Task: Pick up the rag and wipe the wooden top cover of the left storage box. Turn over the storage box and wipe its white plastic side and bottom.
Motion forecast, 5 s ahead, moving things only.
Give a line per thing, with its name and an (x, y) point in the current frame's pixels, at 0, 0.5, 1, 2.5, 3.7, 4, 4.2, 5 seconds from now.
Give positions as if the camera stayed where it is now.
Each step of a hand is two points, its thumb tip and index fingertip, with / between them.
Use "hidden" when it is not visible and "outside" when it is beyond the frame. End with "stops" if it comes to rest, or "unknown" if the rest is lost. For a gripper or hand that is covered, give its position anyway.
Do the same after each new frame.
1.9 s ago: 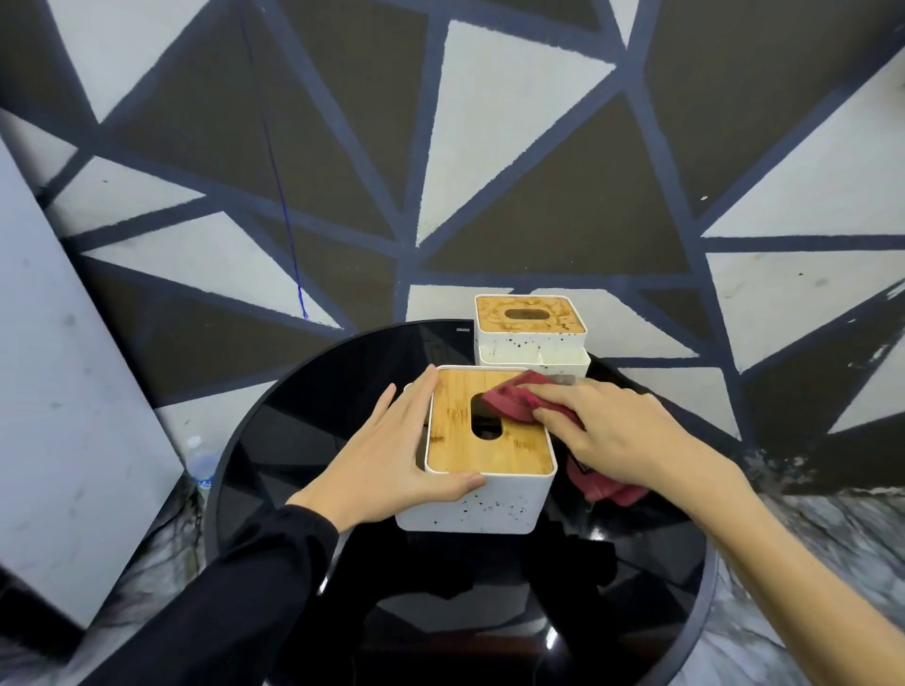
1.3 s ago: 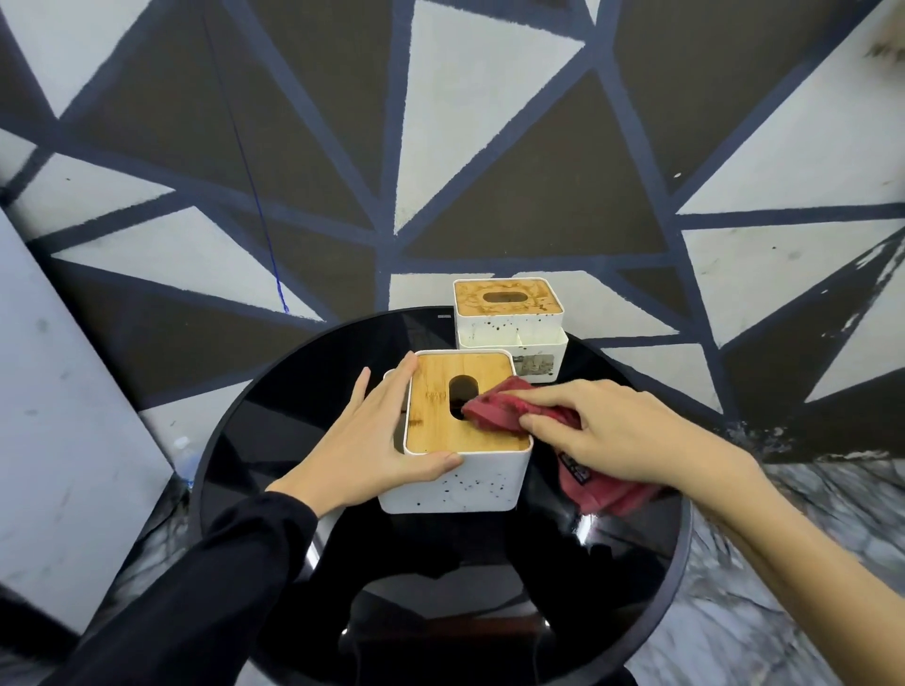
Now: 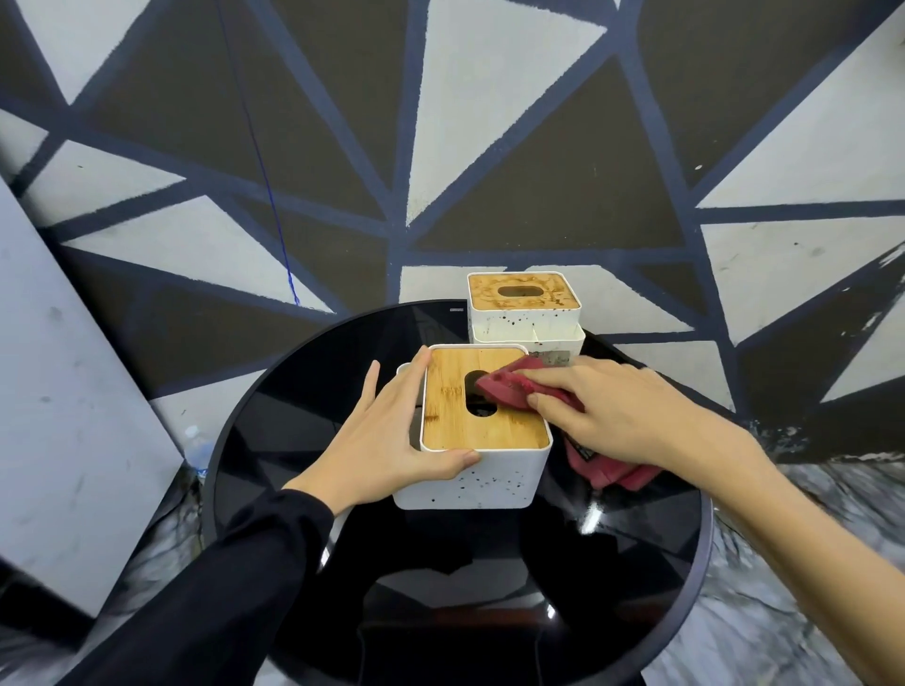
white storage box with wooden lid: (472, 426) (473, 426) (474, 428) (454, 447) (461, 431) (456, 430) (457, 431) (448, 419)
red rag: (544, 400) (576, 455) (569, 433) (594, 449) (552, 438) (530, 453) (546, 472) (531, 445)
left hand: (478, 456)/(438, 338) (477, 454)/(435, 340) (485, 452)/(420, 341) (434, 436)/(432, 385) (453, 414)/(456, 385) (444, 403)/(447, 384) (448, 403)/(450, 385) (423, 391)/(433, 378)
right hand: (529, 388)/(506, 367) (547, 435)/(515, 409) (553, 417)/(532, 375) (593, 386)/(566, 379) (553, 389)/(535, 360) (526, 442)/(512, 396) (541, 473)/(523, 417) (525, 434)/(514, 384)

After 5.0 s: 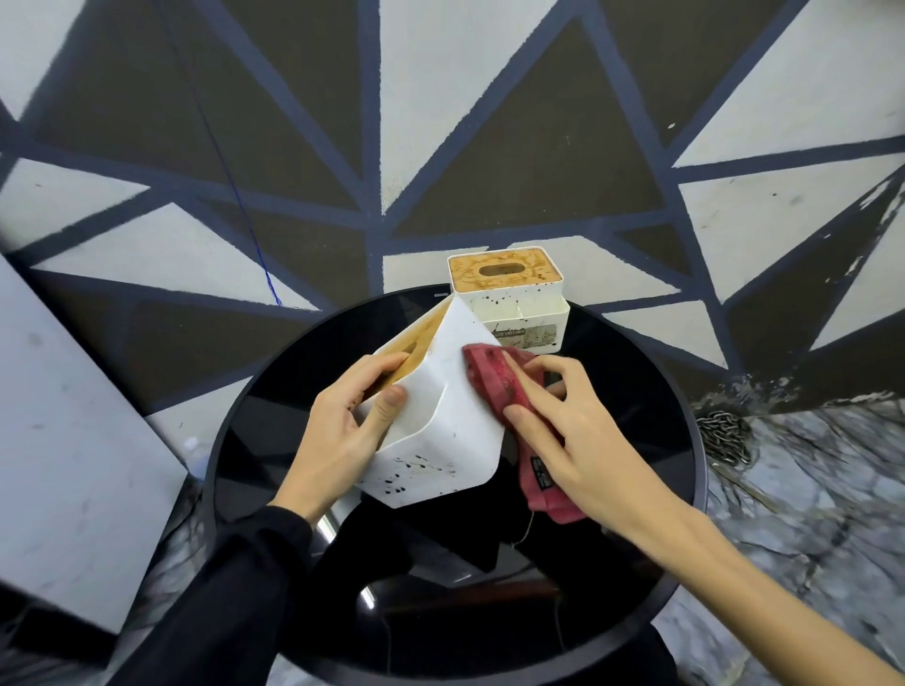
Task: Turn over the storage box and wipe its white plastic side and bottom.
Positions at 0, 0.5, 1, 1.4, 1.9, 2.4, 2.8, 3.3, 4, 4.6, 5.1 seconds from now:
white storage box with wooden lid: (436, 405) (424, 405) (434, 408) (423, 406) (426, 409) (428, 406) (420, 406) (432, 403) (427, 402) (419, 403) (418, 400)
red rag: (520, 421) (488, 433) (514, 398) (485, 420) (476, 345) (497, 381) (450, 359) (516, 387) (503, 433) (459, 338) (498, 409)
left hand: (407, 379)/(418, 365) (391, 378)/(409, 360) (401, 379)/(415, 361) (389, 379)/(405, 363) (387, 375)/(405, 364) (391, 382)/(410, 369) (383, 380)/(402, 364) (395, 377)/(409, 366) (390, 377)/(407, 367) (373, 375)/(393, 364) (380, 376)/(398, 365)
right hand: (513, 412)/(500, 363) (483, 429)/(464, 373) (503, 354)/(486, 332) (494, 432)/(468, 381) (477, 334)/(460, 304) (504, 375)/(484, 340) (465, 368)/(441, 328) (508, 362)/(491, 332) (514, 446)/(483, 395) (460, 331)/(443, 303) (500, 404)/(475, 370)

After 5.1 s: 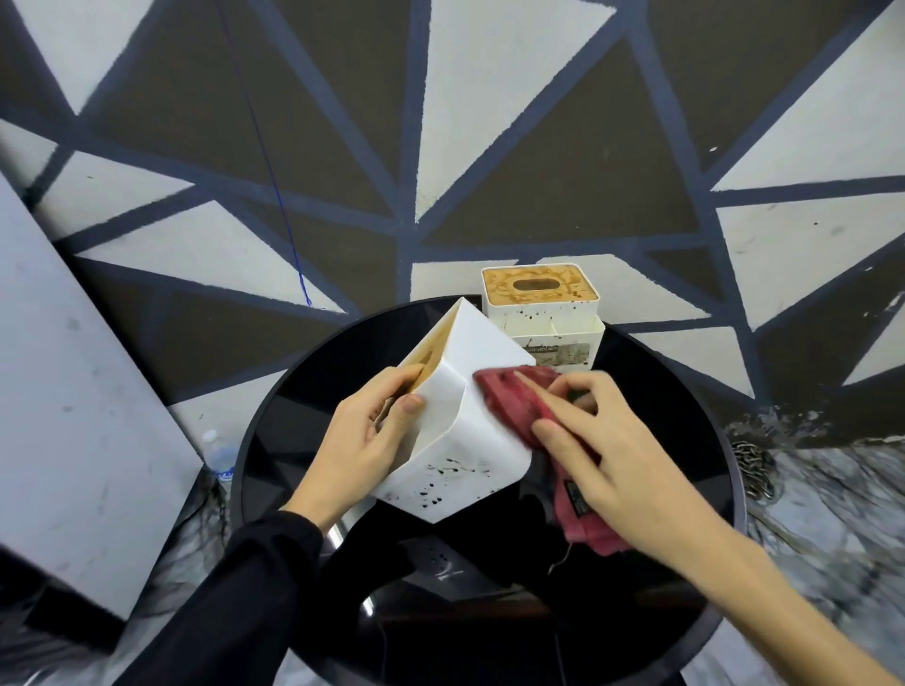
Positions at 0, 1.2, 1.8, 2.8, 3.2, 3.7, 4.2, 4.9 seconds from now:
white storage box with wooden lid: (455, 413) (454, 410) (462, 408) (462, 409) (464, 409) (465, 409) (461, 411) (468, 385)
red rag: (540, 429) (523, 381) (544, 376) (537, 385) (548, 405) (557, 408) (571, 400) (542, 352)
left hand: (422, 386)/(435, 376) (415, 387)/(429, 379) (426, 386)/(435, 383) (423, 385)/(438, 382) (428, 384)/(442, 379) (424, 402)/(430, 368) (415, 359)/(428, 402) (425, 333)/(435, 375)
right hand: (544, 424)/(517, 387) (519, 362)/(498, 333) (534, 345)/(513, 324) (537, 371)/(513, 346) (547, 386)/(521, 356) (551, 379)/(526, 350) (572, 356)/(549, 328) (548, 354)/(538, 303)

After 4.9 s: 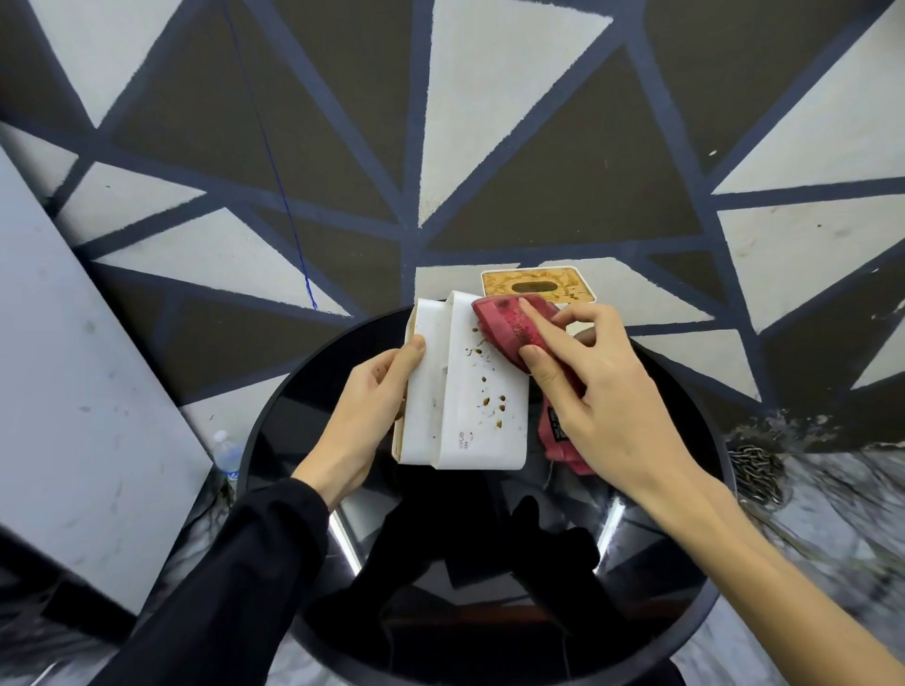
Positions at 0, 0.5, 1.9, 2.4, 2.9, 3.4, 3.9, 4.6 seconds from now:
red rag: (530, 351) (501, 416) (484, 368) (526, 342) (515, 352) (503, 381) (505, 323) (524, 329)
left hand: (420, 332)/(431, 373) (421, 326)/(430, 376) (423, 320)/(429, 372) (425, 330)/(435, 369) (421, 335)/(386, 324) (422, 341)/(407, 294) (426, 343)/(418, 298) (429, 333)/(421, 285)
right hand: (535, 352)/(527, 303) (513, 458)/(504, 393) (487, 404)/(479, 346) (535, 358)/(525, 304) (523, 369)/(515, 316) (518, 411)/(502, 351) (512, 337)/(503, 289) (529, 347)/(519, 295)

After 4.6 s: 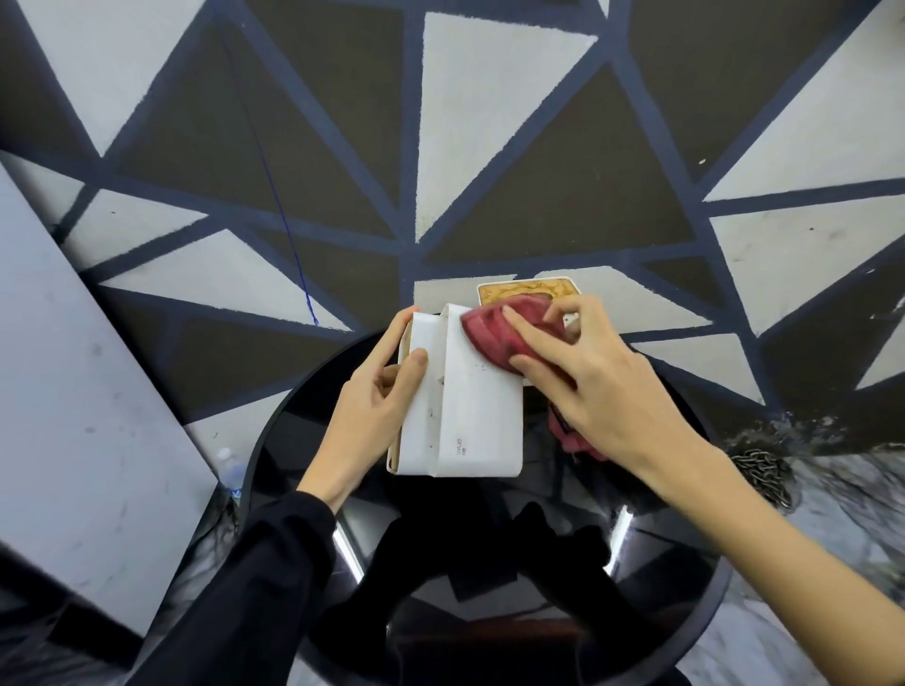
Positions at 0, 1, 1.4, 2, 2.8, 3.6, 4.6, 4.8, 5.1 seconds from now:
red rag: (516, 342) (481, 439) (515, 382) (517, 439) (518, 439) (519, 433) (528, 425) (526, 422) (525, 418)
left hand: (424, 348)/(416, 302) (413, 351)/(407, 309) (418, 351)/(414, 308) (419, 344)/(409, 304) (429, 339)/(419, 302) (417, 366)/(434, 360) (454, 473)/(413, 364) (455, 473)/(410, 363) (369, 364)/(376, 345)
right hand: (521, 360)/(511, 309) (492, 480)/(475, 418) (525, 404)/(513, 355) (535, 469)/(517, 414) (535, 464)/(510, 407) (533, 449)/(510, 395) (540, 434)/(520, 381) (538, 435)/(514, 384) (535, 432)/(510, 380)

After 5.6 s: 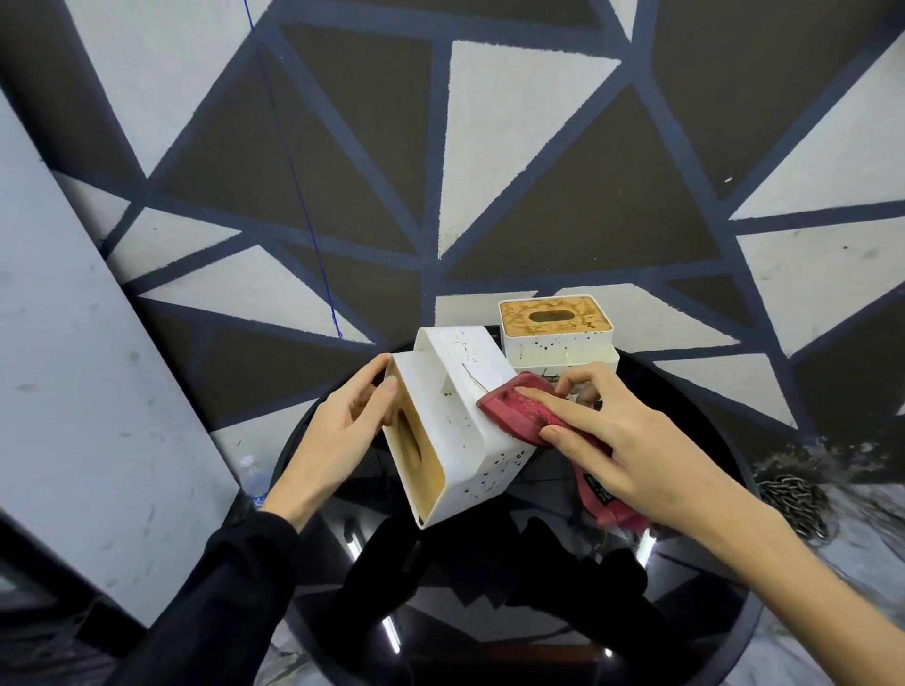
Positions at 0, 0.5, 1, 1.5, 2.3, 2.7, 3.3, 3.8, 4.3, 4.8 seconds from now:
white storage box with wooden lid: (458, 423) (463, 450) (475, 450) (492, 455) (483, 460) (468, 445) (477, 438) (476, 443) (478, 442) (471, 433)
red rag: (543, 421) (536, 401) (570, 415) (601, 431) (594, 424) (644, 466) (522, 437) (539, 440) (547, 444) (554, 481)
left hand: (391, 379)/(395, 352) (382, 441)/(385, 426) (399, 439)/(394, 434) (431, 445)/(434, 409) (425, 481)/(442, 392) (412, 467)/(414, 390) (430, 468)/(420, 381) (428, 463)/(418, 384) (425, 458)/(418, 383) (421, 446)/(409, 380)
right hand: (553, 429)/(528, 394) (546, 399)/(522, 369) (573, 403)/(550, 374) (601, 411)/(572, 381) (584, 398)/(561, 373) (624, 417)/(602, 384) (507, 431)/(507, 424) (527, 435)/(522, 430) (540, 436)/(533, 429) (531, 466)/(512, 447)

